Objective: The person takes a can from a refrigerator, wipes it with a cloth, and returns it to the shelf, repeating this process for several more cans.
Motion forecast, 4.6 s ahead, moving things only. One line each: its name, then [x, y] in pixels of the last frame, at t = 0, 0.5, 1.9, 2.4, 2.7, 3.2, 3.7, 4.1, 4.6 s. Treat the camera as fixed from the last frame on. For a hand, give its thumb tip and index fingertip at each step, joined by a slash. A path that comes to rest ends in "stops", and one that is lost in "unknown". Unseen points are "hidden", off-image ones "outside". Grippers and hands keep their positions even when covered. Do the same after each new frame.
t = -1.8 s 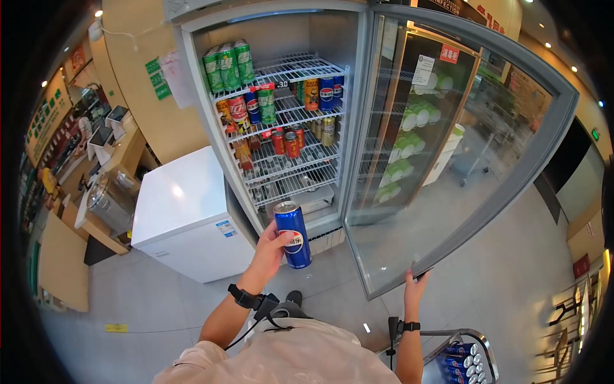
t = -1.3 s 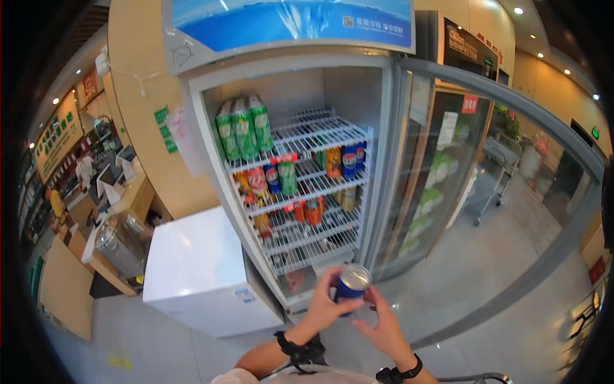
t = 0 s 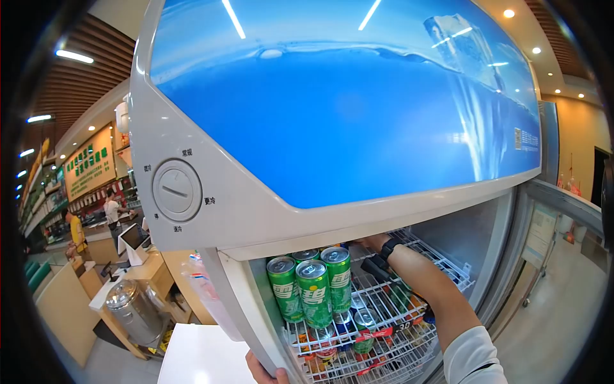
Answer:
glass refrigerator door: [547, 288] [547, 288] [547, 288] [535, 329] [531, 348] [480, 357] [404, 327] outside outside

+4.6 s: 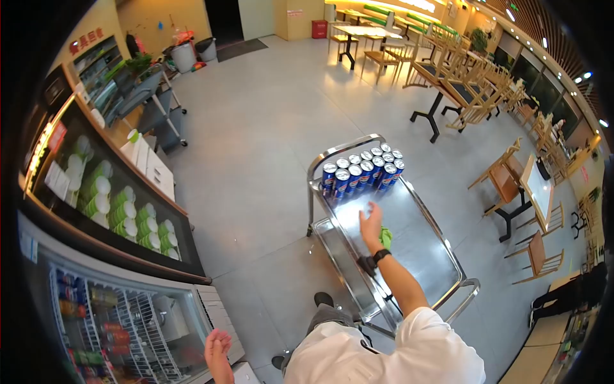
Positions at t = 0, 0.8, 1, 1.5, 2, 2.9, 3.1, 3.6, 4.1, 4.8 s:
blue Pepsi can: [387, 178] [393, 172] [382, 185] [311, 242] [251, 279] [182, 376] outside outside outside outside
green cloth: [385, 237] [385, 237] [385, 237] [385, 237] [374, 234] outside outside outside outside outside
left hand: [215, 341]/[214, 330] [281, 257]/[280, 253] [324, 239]/[315, 229] [299, 240]/[315, 246] [234, 281]/[257, 271] [182, 380]/[190, 364] outside/[184, 372] outside outside outside
right hand: [359, 214]/[369, 204] [388, 176]/[395, 177] [380, 195]/[390, 188] [356, 227]/[358, 209] [377, 232]/[371, 222] outside outside outside outside outside

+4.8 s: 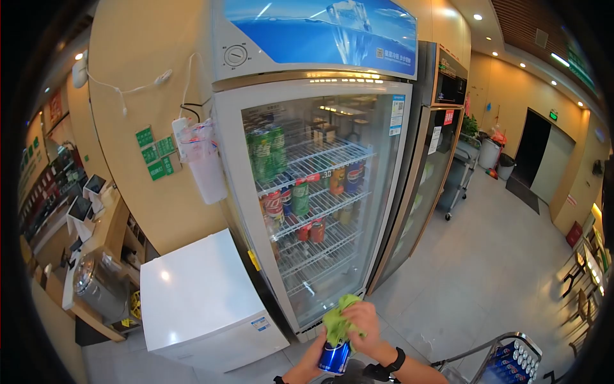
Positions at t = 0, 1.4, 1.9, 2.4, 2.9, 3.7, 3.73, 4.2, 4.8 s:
blue Pepsi can: [336, 352] [346, 342] [352, 339] [359, 342] [366, 346] [350, 367] [350, 369] [350, 365] [376, 336]
green cloth: [341, 319] [332, 356] [336, 357] [344, 355] [350, 363] [358, 339] [359, 338] [358, 338] [365, 342]
left hand: [323, 329]/[340, 332] [328, 343]/[341, 342] [335, 344]/[352, 346] [340, 345]/[356, 347] [350, 349]/[363, 349] [346, 341]/[360, 344] [346, 342]/[359, 344] [351, 334]/[362, 337] [366, 339]/[373, 334]
right hand: [340, 334]/[339, 327] [335, 370]/[335, 361] [342, 373]/[340, 366] [349, 371]/[348, 364] [351, 381]/[350, 370] [359, 350]/[363, 343] [359, 349]/[363, 341] [358, 359]/[359, 350] [369, 359]/[368, 353]

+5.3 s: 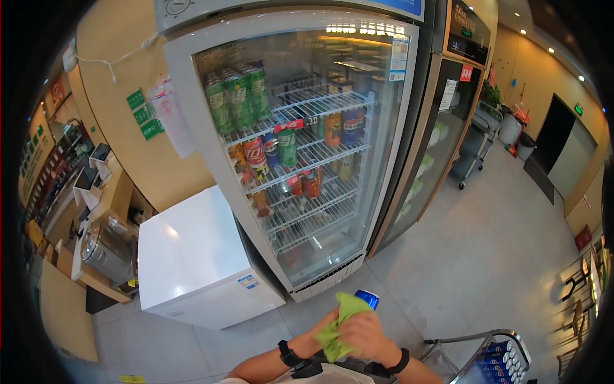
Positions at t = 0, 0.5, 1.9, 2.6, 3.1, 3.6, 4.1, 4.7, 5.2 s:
blue Pepsi can: [361, 308] [343, 316] [330, 344] [332, 296] [323, 290] [317, 285] [329, 288] [418, 318] [438, 339]
green cloth: [341, 326] [316, 343] [329, 327] [325, 318] [332, 305] [344, 321] [356, 326] [437, 359] outside
left hand: [343, 305]/[358, 311] [324, 307]/[342, 324] [333, 313]/[345, 317] [320, 290]/[347, 296] [315, 278]/[340, 287] [300, 274]/[324, 276] [312, 277]/[330, 278] [408, 306]/[419, 305] [431, 327]/[441, 327]
right hand: [340, 351]/[337, 342] [317, 365]/[314, 356] [327, 349]/[327, 338] [320, 341]/[319, 335] [334, 335]/[321, 327] [345, 327]/[353, 308] [358, 335]/[361, 318] [446, 348]/[444, 338] [481, 382]/[478, 378]

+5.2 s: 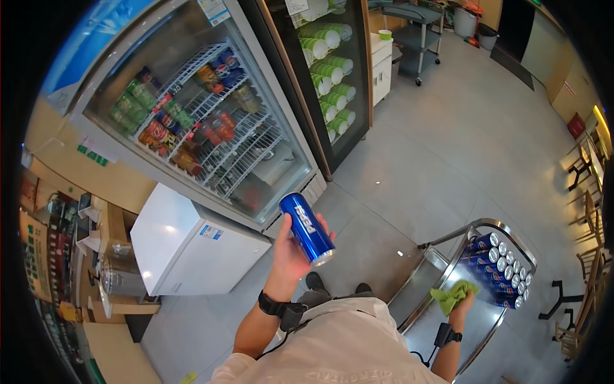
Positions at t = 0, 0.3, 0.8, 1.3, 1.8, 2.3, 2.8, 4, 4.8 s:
glass refrigerator door: [197, 115] [197, 115] [197, 115] [199, 109] [201, 104] [300, 68] [368, 58] [330, 27] [330, 27]
blue Pepsi can: [307, 228] [280, 243] [183, 272] [163, 292] [159, 280] [195, 250] [212, 210] [155, 96] [149, 75]
left hand: [283, 214]/[308, 214] [252, 226]/[287, 219] [169, 264]/[188, 256] [153, 289]/[165, 281] [149, 276]/[163, 267] [182, 243]/[203, 236] [205, 211]/[215, 195] [131, 134]/[129, 124] [131, 142]/[120, 158]
right hand: [469, 289]/[465, 284] [453, 293]/[473, 295] [242, 239]/[231, 226] [188, 204]/[188, 201] [198, 217]/[195, 208] [292, 247]/[298, 226] [357, 206]/[371, 193] [157, 111]/[162, 102] [148, 82]/[155, 76]

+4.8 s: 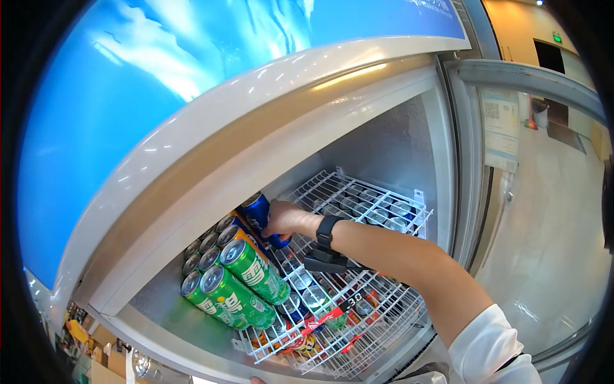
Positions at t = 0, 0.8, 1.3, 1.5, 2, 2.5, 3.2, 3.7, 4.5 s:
glass refrigerator door: [537, 202] [537, 202] [537, 202] [537, 202] [549, 219] [561, 262] [385, 317] [356, 282] [440, 331]
left hand: [253, 376]/[221, 375] [251, 378]/[218, 376] [248, 376]/[218, 375] [247, 374]/[223, 372] [250, 377]/[224, 370] outside/[223, 368] outside/[220, 364] outside unknown
right hand: [264, 237]/[276, 225] [271, 233]/[275, 223] [523, 366]/[537, 338] unknown

